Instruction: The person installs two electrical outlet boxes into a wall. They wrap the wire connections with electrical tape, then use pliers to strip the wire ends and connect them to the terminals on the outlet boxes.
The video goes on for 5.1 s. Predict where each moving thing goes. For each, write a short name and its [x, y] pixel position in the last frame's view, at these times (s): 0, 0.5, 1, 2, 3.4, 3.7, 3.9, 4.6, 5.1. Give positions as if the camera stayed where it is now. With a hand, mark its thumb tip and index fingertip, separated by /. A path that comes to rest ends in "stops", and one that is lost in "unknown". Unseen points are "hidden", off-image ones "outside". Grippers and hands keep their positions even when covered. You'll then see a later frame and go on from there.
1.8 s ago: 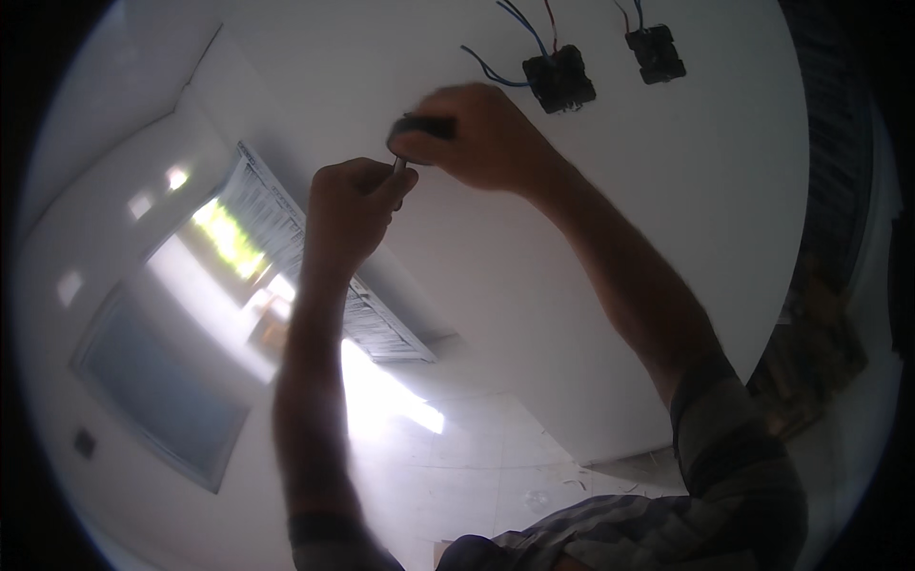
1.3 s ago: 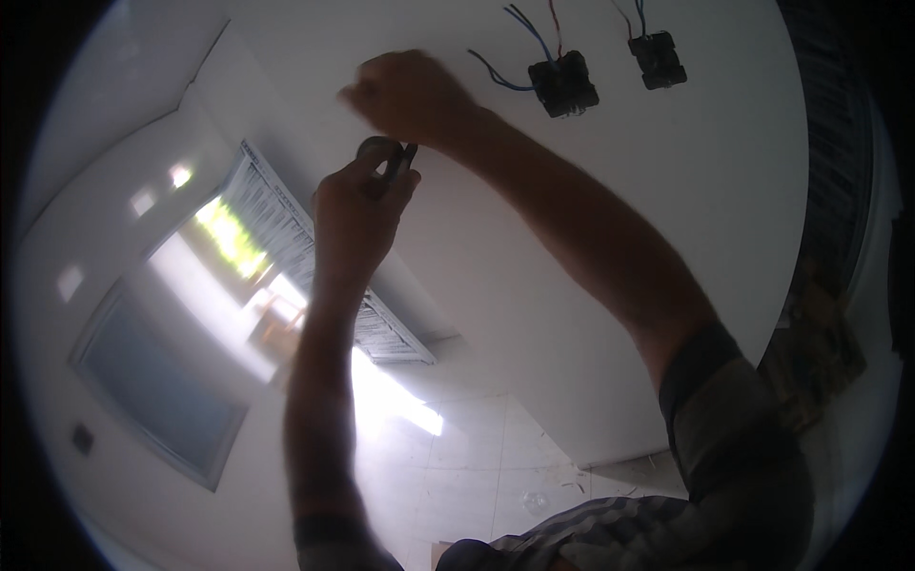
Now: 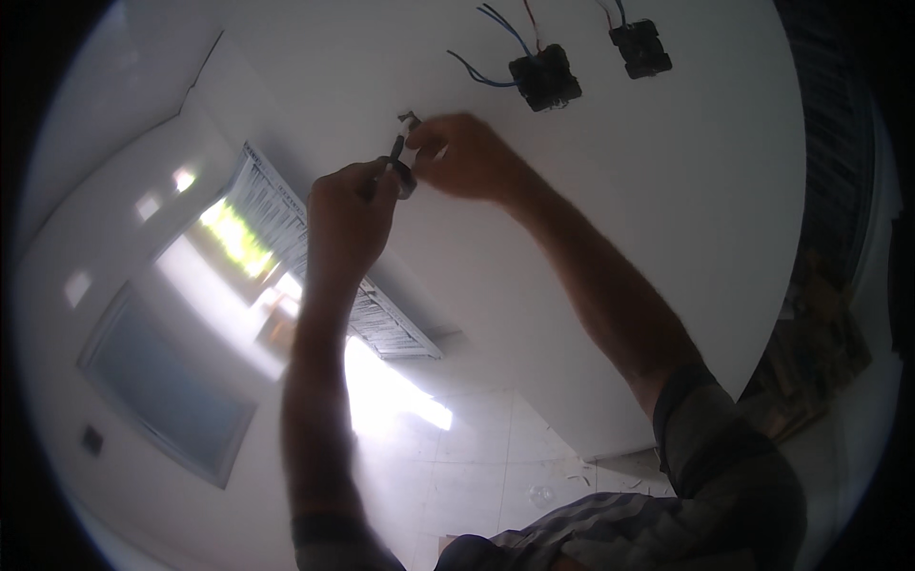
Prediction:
black electrical tape roll: [399, 177] [380, 137] [363, 149] [408, 171] [716, 468] [725, 481] [734, 464] [779, 422] [812, 400]
left hand: [396, 173]/[389, 162] [401, 181]/[389, 173] [390, 165]/[390, 150] [386, 154]/[393, 165] unknown
right hand: [407, 165]/[411, 147] [351, 143]/[391, 139] [403, 154]/[395, 174] [399, 156]/[407, 173] [724, 449]/[717, 459] [726, 466]/[722, 483] [737, 443]/[732, 462] [778, 412]/[777, 415] [809, 394]/[812, 394]

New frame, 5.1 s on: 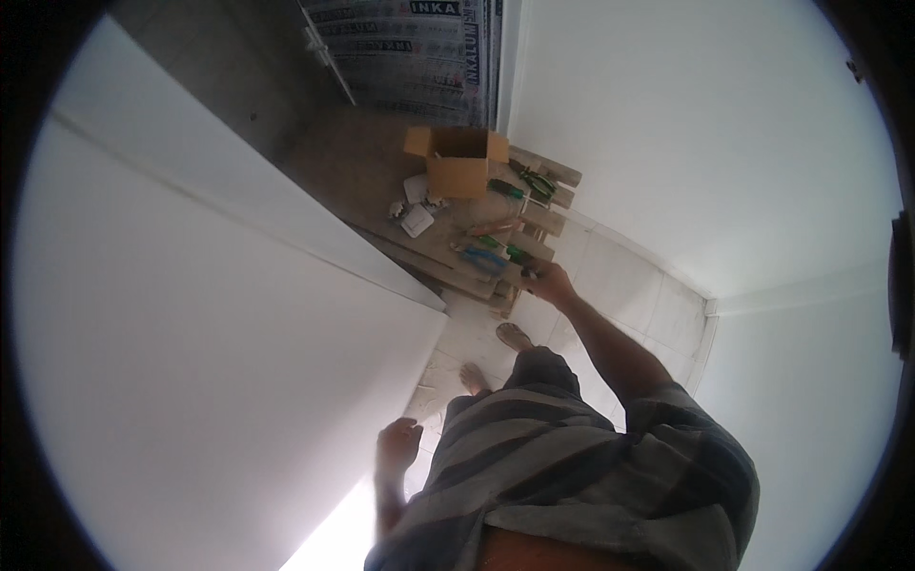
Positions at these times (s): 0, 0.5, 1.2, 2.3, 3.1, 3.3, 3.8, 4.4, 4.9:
black electrical tape roll: [528, 273] [481, 225] [486, 223] hidden hidden hidden hidden hidden hidden
blue-handled cutting pliers: [483, 258] [483, 258] [483, 258] [483, 258] hidden hidden hidden hidden [476, 310]
right hand: [520, 279]/[524, 269] [472, 244]/[478, 212] [515, 268]/[516, 253] [495, 245]/[492, 226] [478, 269]/[481, 242] [476, 269]/[477, 244] [477, 266]/[477, 245] [477, 277]/[475, 260] [481, 334]/[475, 320]

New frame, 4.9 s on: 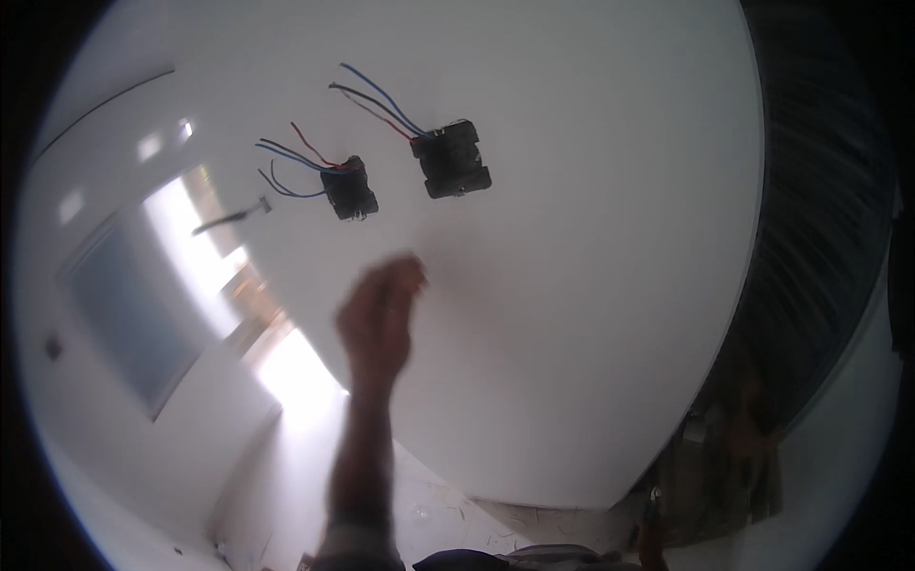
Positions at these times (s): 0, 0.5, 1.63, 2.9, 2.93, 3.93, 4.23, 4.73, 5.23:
blue-handled cutting pliers: [653, 504] [603, 526] [629, 526] [628, 521] [628, 518] [634, 514] [628, 510] [617, 510] [616, 465]
bunch of red, blue and black wires: [376, 101] [375, 96] [437, 172] [423, 192] [424, 190] [417, 169] [404, 176] [375, 90] [390, 83]
left hand: [407, 275]/[409, 261] [400, 119]/[401, 107] [445, 163]/[439, 150] [415, 181]/[454, 181] [415, 174]/[455, 172] [411, 160]/[428, 150] [426, 182]/[391, 153] [402, 79]/[412, 85] [411, 61]/[407, 78]
right hand: [632, 520]/[640, 511] [592, 535]/[597, 531] [616, 535]/[616, 537] [615, 531]/[617, 532] [615, 529]/[617, 531] [621, 526]/[622, 526] [616, 521]/[617, 517] [609, 517]/[608, 516] [617, 475]/[615, 461]

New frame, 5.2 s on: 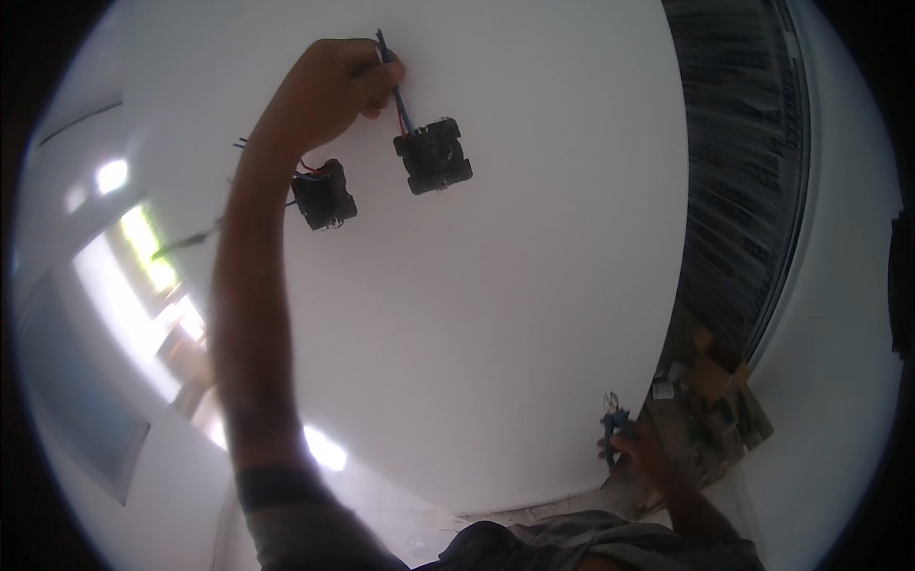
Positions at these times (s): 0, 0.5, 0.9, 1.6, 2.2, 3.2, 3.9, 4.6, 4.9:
blue-handled cutting pliers: [613, 427] [557, 119] [473, 72] [456, 72] [463, 62] [455, 64] [472, 57] [634, 502] [609, 515]
bunch of red, blue and black wires: [393, 83] [407, 79] [405, 79] [411, 83] [416, 95] [415, 90] [407, 42] [398, 112] [398, 112]
left hand: [400, 67]/[389, 85] [406, 56]/[385, 77] [405, 56]/[386, 77] [405, 55]/[385, 77] [402, 51]/[393, 78] [400, 49]/[395, 73] [397, 38]/[396, 46] [487, 447]/[498, 438] [442, 463]/[451, 470]
right hand: [616, 438]/[609, 428] [565, 149]/[554, 116] [508, 83]/[508, 72] [493, 97]/[513, 65] [520, 72]/[516, 59] [504, 85]/[514, 77] [531, 68]/[530, 56] [623, 506]/[626, 504] [602, 532]/[607, 531]

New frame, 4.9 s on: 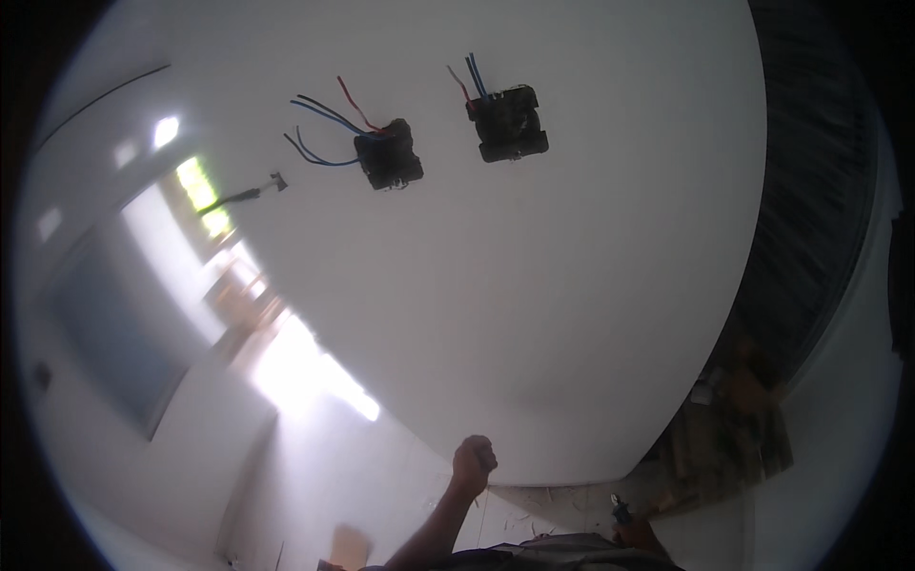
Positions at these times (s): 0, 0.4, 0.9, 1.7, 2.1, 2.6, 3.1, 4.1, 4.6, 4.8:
blue-handled cutting pliers: [623, 515] [620, 500] [613, 507] [474, 160] [437, 97] [418, 77] [425, 68] [407, 69] [402, 75] [410, 71]
bunch of red, blue and black wires: [336, 110] [336, 110] [341, 96] [352, 103] [349, 106] [346, 109] [359, 108] [351, 111] [346, 120] [352, 116]
left hand: [478, 438]/[486, 447] [367, 273]/[361, 276] [371, 91]/[361, 104] [372, 74]/[369, 83] [365, 78]/[360, 94] [367, 77]/[366, 89] [378, 70]/[372, 80] [355, 70]/[362, 74] [350, 68]/[353, 85] [355, 64]/[357, 83]
right hand: [613, 531]/[618, 531] [612, 509]/[616, 511] [605, 517]/[609, 520] [491, 200]/[503, 173] [458, 126]/[475, 112] [448, 91]/[470, 62] [444, 88]/[481, 53] [446, 84]/[471, 54] [444, 82]/[456, 61] [451, 84]/[470, 67]

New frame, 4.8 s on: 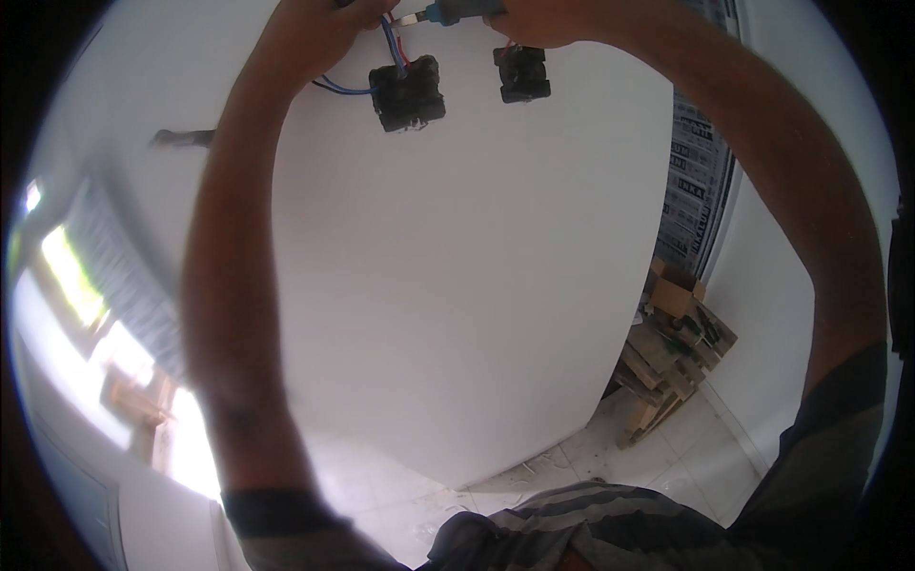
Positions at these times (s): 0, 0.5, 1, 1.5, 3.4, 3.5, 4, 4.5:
blue-handled cutting pliers: [449, 10] [449, 10] [447, 15] [428, 17] hidden [600, 298] [581, 429] [565, 490]
left hand: outside/[366, 19] outside/[365, 18] outside/[369, 21] outside/[363, 20] [513, 380]/[515, 377] [499, 476]/[502, 477] outside outside
right hand: [503, 23]/[500, 18] [481, 24]/[504, 9] [490, 32]/[502, 28] [485, 27]/[488, 24] unknown

